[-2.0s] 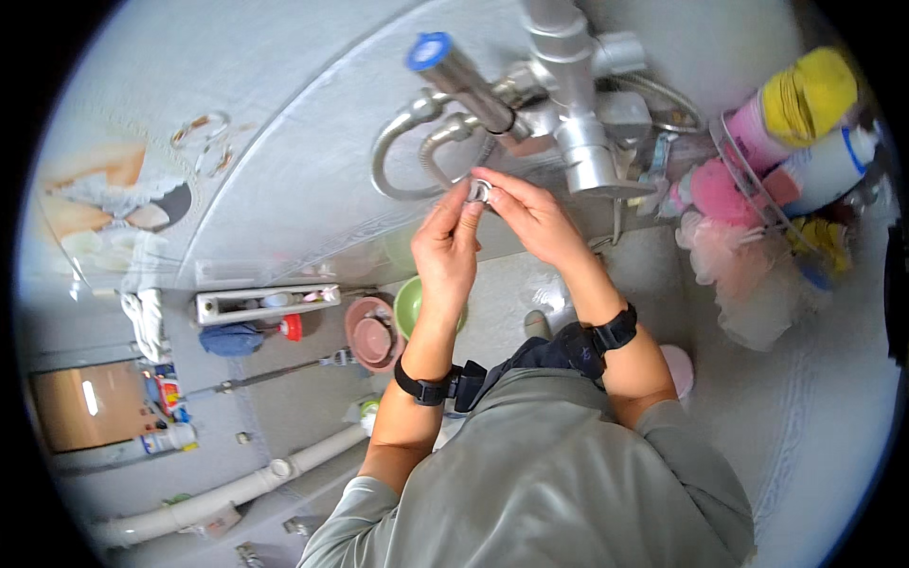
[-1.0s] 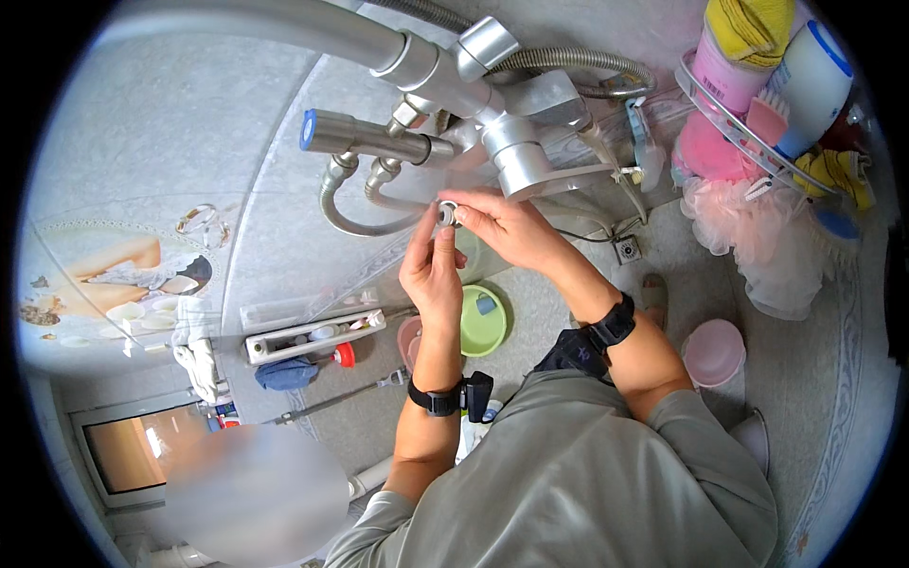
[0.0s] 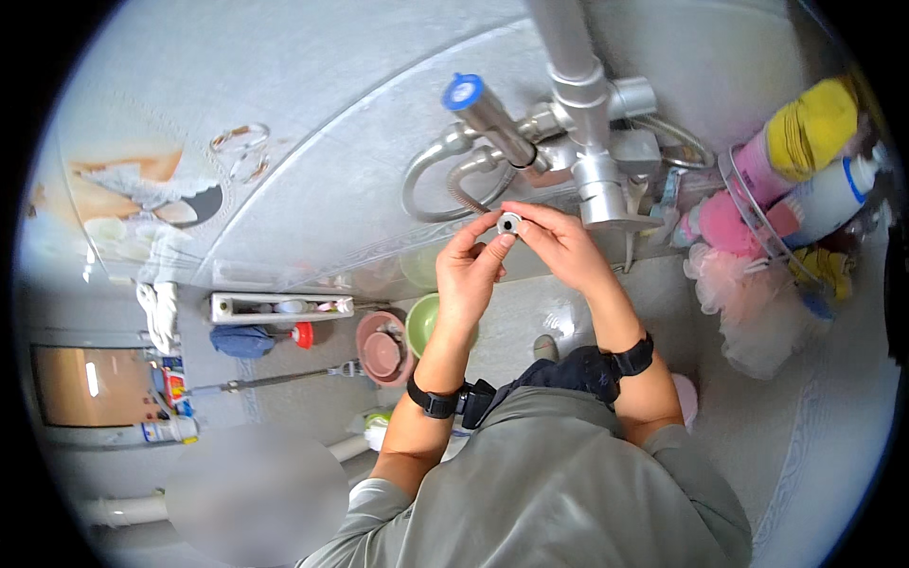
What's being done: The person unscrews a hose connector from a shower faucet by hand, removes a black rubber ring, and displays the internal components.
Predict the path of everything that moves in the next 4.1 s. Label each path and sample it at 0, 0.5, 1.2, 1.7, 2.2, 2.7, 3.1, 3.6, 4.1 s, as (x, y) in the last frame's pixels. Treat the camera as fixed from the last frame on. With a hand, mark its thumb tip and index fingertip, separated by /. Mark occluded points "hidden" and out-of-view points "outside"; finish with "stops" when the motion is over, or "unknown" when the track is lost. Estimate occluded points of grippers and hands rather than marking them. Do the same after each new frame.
white hose with metal connector: (508, 224) (540, 230) (550, 232) (552, 232) (553, 228) (548, 224) (550, 230) (564, 227) (581, 226)
left hand: (510, 239)/(500, 215) (539, 245)/(529, 221) (546, 250)/(535, 224) (548, 249)/(538, 224) (547, 247)/(538, 221) (542, 239)/(532, 216) (542, 242)/(531, 218) (549, 241)/(539, 217) (525, 243)/(534, 220)
right hand: (522, 226)/(509, 207) (550, 230)/(534, 209) (561, 231)/(541, 213) (561, 231)/(541, 212) (552, 252)/(545, 209) (551, 244)/(544, 202) (560, 244)/(555, 200) (570, 241)/(570, 196) (564, 247)/(572, 204)

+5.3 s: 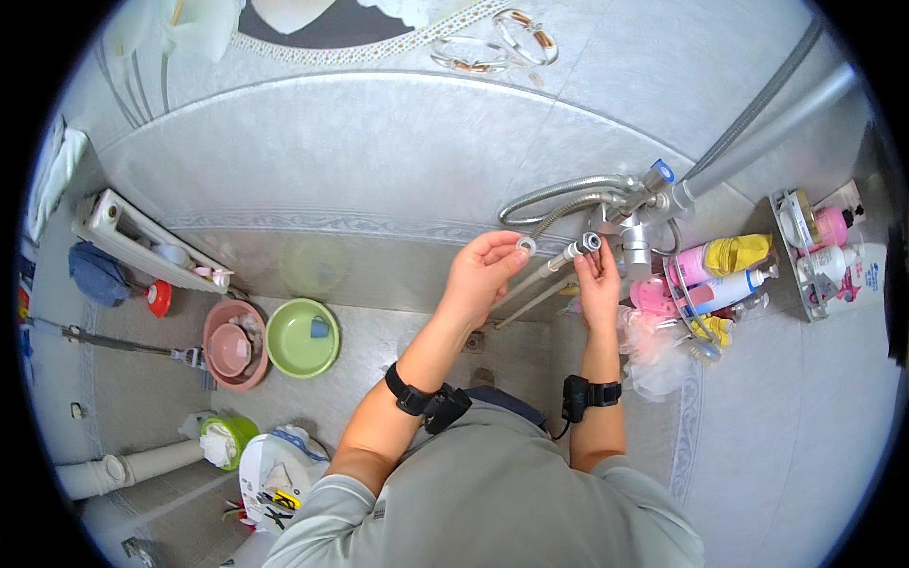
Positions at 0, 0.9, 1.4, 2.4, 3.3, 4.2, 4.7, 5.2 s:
small translucent washer ring: (527, 246) (527, 268) (489, 274) (421, 288) (389, 379) outside outside outside
left hand: (522, 253)/(519, 238) (524, 267)/(522, 262) (482, 272)/(486, 275) (417, 287)/(418, 288) (386, 380)/(384, 379) outside outside outside
right hand: (579, 257)/(599, 237) (531, 271)/(525, 268) (497, 278)/(491, 277) (431, 293)/(429, 292) (397, 379)/(392, 379) outside outside outside

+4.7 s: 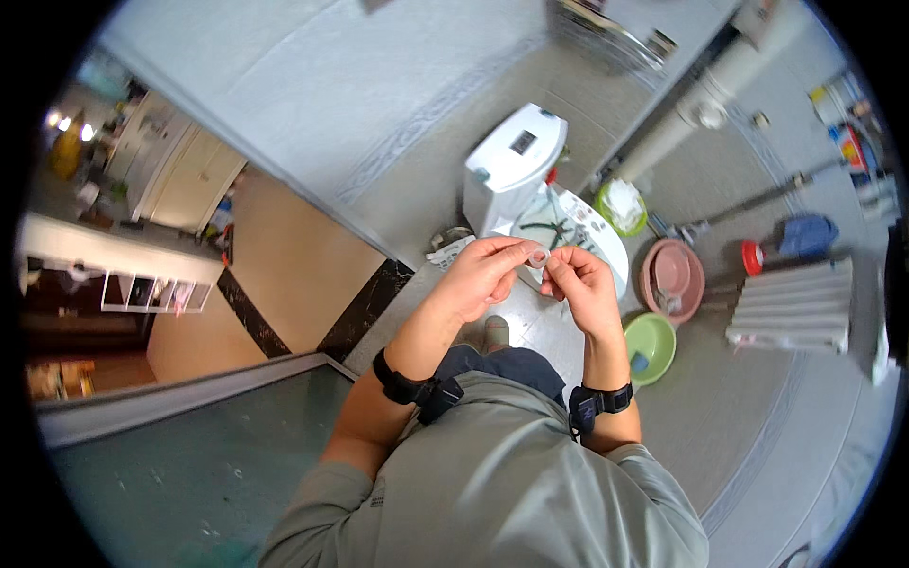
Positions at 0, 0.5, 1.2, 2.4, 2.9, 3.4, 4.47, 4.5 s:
small translucent washer ring: (540, 257) (460, 220) (226, 266) (133, 238) hidden hidden hidden hidden
left hand: (525, 247)/(539, 254) (444, 216)/(458, 230) (219, 267)/(226, 267) (128, 238)/(134, 239) (111, 301)/(115, 300) (107, 379)/(109, 377) (86, 422)/(86, 421) (86, 422)/(86, 420)
right hand: (552, 259)/(545, 267) (473, 222)/(467, 228) (231, 263)/(232, 265) (135, 235)/(139, 237) (115, 296)/(118, 297) (105, 374)/(108, 374) (74, 391)/(73, 390) (72, 389)/(71, 388)

